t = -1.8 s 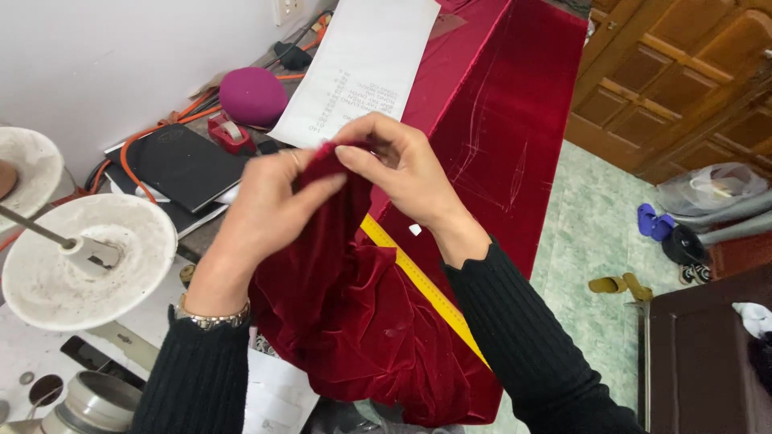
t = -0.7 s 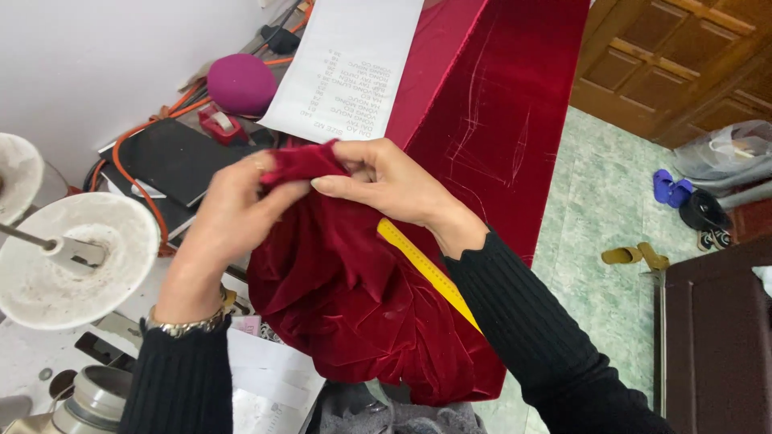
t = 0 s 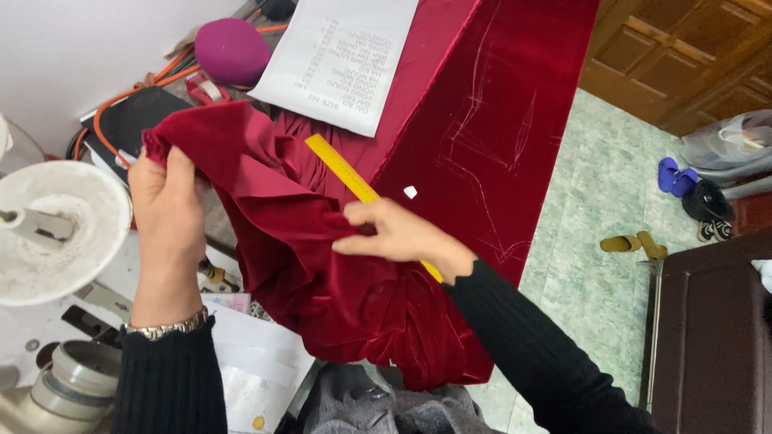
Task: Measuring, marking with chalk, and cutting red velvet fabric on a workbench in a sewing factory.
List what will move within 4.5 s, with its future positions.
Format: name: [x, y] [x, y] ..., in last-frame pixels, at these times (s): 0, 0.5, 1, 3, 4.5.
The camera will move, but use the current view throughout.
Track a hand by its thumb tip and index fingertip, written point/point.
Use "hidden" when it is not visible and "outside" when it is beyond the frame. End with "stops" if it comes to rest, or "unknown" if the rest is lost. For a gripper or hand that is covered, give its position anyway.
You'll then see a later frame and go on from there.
red velvet fabric: [332, 259] [361, 295] [352, 303] [573, 65] [421, 253]
left hand: [182, 133]/[204, 129] [317, 232]/[303, 233] [204, 215]/[223, 203] [459, 203]/[441, 180] [358, 236]/[320, 214]
right hand: [337, 250]/[366, 241] [320, 212]/[309, 206] [354, 279]/[361, 279] [662, 112]/[649, 128] [439, 186]/[431, 197]

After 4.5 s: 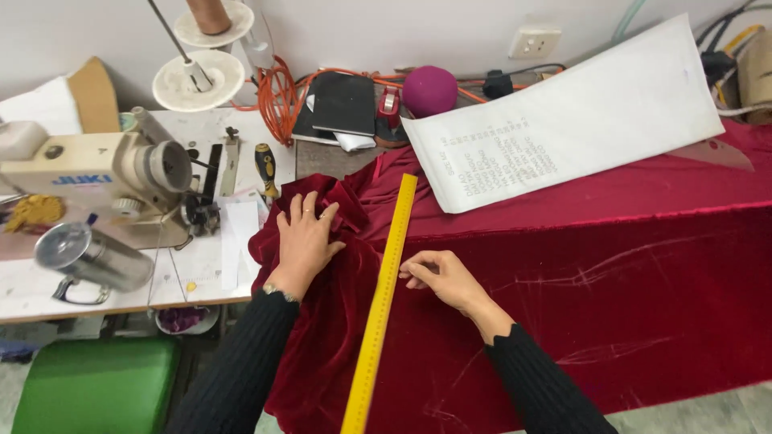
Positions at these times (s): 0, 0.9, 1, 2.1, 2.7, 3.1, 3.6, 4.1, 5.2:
red velvet fabric: [338, 289] [302, 271] [296, 263] [324, 264] [314, 259] [296, 253] [266, 259] [266, 263] [251, 273]
left hand: [341, 246]/[334, 207] [300, 236]/[300, 229] [288, 219]/[289, 218] [326, 258]/[319, 241] [323, 246]/[320, 241] [283, 257]/[289, 236] [236, 230]/[241, 232] [273, 261]/[281, 256] [286, 263]/[291, 260]
right hand: [407, 266]/[398, 270] [329, 227]/[327, 220] [328, 227]/[322, 220] [359, 224]/[353, 224] [330, 237]/[323, 230] [324, 243]/[322, 242] [312, 243]/[314, 238] [355, 244]/[355, 238] [303, 265]/[296, 258]

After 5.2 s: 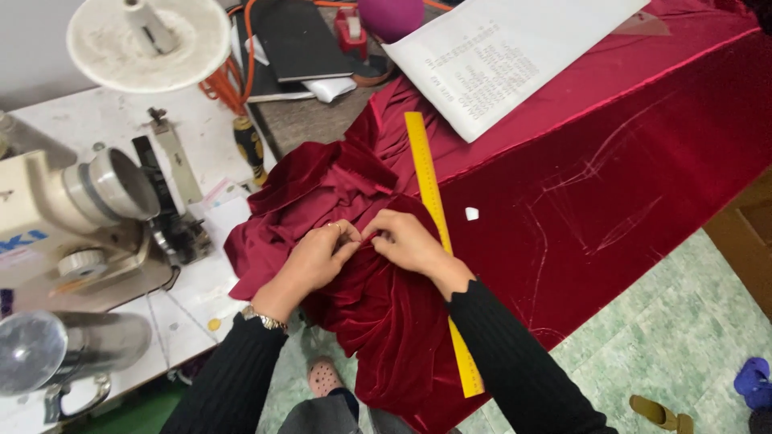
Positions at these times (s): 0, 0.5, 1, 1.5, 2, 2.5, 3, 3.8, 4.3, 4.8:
red velvet fabric: [362, 271] [362, 278] [359, 282] [355, 277] [363, 272] [362, 272] [372, 269] [370, 269] [354, 248] [359, 264]
left hand: [356, 246]/[357, 241] [345, 291]/[348, 280] [348, 275]/[355, 261] [336, 277]/[335, 274] [337, 283]/[347, 280] [352, 256]/[337, 252] [359, 284]/[342, 281] [351, 300]/[341, 290] [362, 277]/[362, 282] [352, 299]/[359, 290]
right hand: [376, 240]/[363, 236] [382, 236]/[372, 234] [384, 238]/[375, 241] [382, 233]/[379, 235] [379, 230]/[380, 233] [388, 247]/[379, 251] [390, 261]/[370, 257] [385, 274]/[380, 271] [370, 282]/[358, 273] [391, 253]/[382, 254]

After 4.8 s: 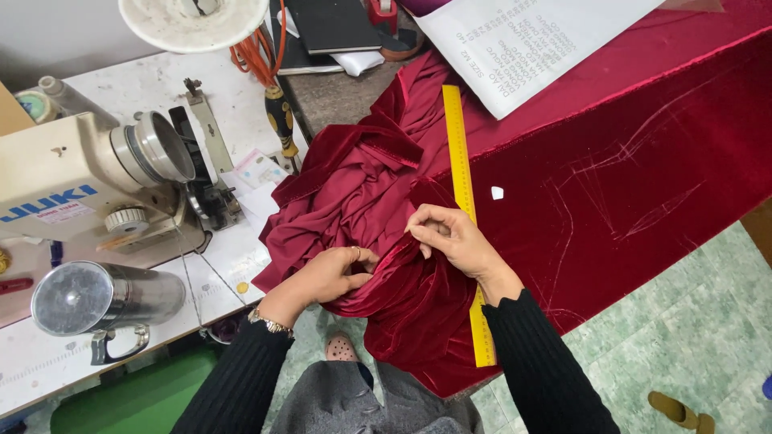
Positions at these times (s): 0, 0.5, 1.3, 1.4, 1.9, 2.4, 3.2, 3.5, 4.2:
red velvet fabric: [380, 241] [377, 226] [382, 237] [377, 238] [381, 247] [376, 216] [375, 232] [369, 226] [356, 222]
left hand: [371, 275]/[379, 267] [377, 261]/[369, 262] [402, 293]/[380, 287] [389, 282]/[379, 284] [372, 242]/[375, 251] [388, 235]/[387, 246] [426, 279]/[410, 273] [415, 264]/[400, 271] [291, 189]/[284, 189]
right hand: [412, 231]/[403, 231] [395, 251]/[385, 231] [402, 242]/[401, 248] [399, 238]/[397, 241] [397, 246]/[396, 245] [393, 272]/[404, 267] [428, 215]/[421, 228] [418, 227]/[414, 247] [427, 209]/[423, 224]

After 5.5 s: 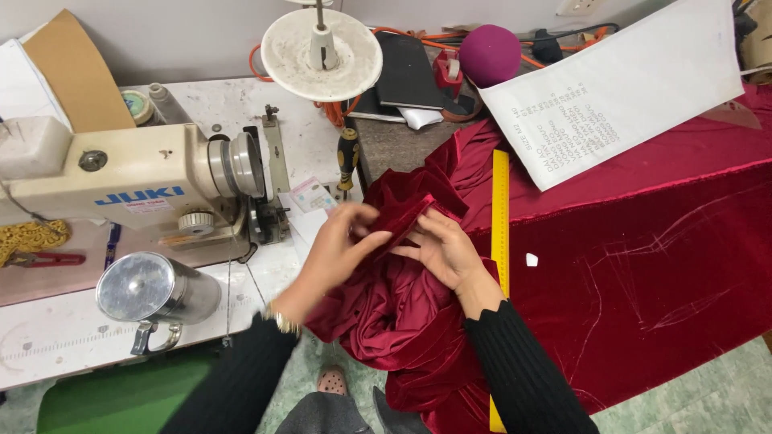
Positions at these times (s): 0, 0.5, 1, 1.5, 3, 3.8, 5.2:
red velvet fabric: [392, 271] [404, 260] [399, 267] [410, 272] [423, 258] [446, 253] [422, 270]
left hand: [389, 233]/[374, 215] [373, 251]/[374, 264] [366, 323]/[364, 308] [336, 215]/[322, 198] [456, 302]/[444, 308] [431, 301]/[433, 309] [434, 297]/[436, 276]
right hand: [416, 217]/[402, 202] [454, 223]/[431, 207] [470, 203]/[446, 191] [475, 213]/[462, 206] [474, 268]/[475, 276] [468, 295]/[452, 274] [484, 251]/[477, 252]

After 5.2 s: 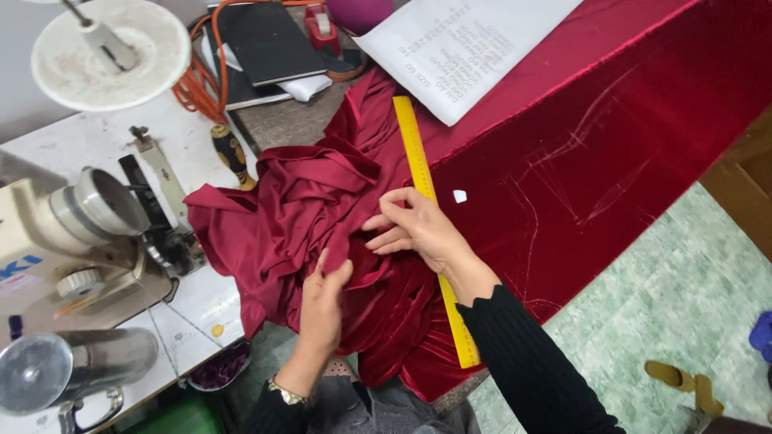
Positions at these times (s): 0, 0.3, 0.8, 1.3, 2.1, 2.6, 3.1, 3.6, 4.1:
red velvet fabric: [332, 241] [325, 245] [336, 243] [330, 242] [336, 238] [387, 230] stops
yellow ruler: [427, 193] [427, 193] [427, 193] [427, 193] [427, 193] [427, 193] [429, 235] [416, 215] [354, 104]
left hand: [348, 264]/[350, 242] [319, 266]/[333, 255] [310, 260]/[331, 258] [286, 268]/[274, 283] [279, 267]/[272, 257] [358, 256]/[348, 238] [462, 293]/[439, 268] [438, 284]/[430, 280] [353, 142]/[350, 143]
right hand: [380, 202]/[381, 204] [376, 231]/[347, 208] [391, 223]/[379, 216] [435, 241]/[422, 238] [440, 252]/[428, 248] [557, 229]/[546, 225] [552, 214]/[538, 215] [571, 203]/[556, 203] [577, 198]/[561, 198]

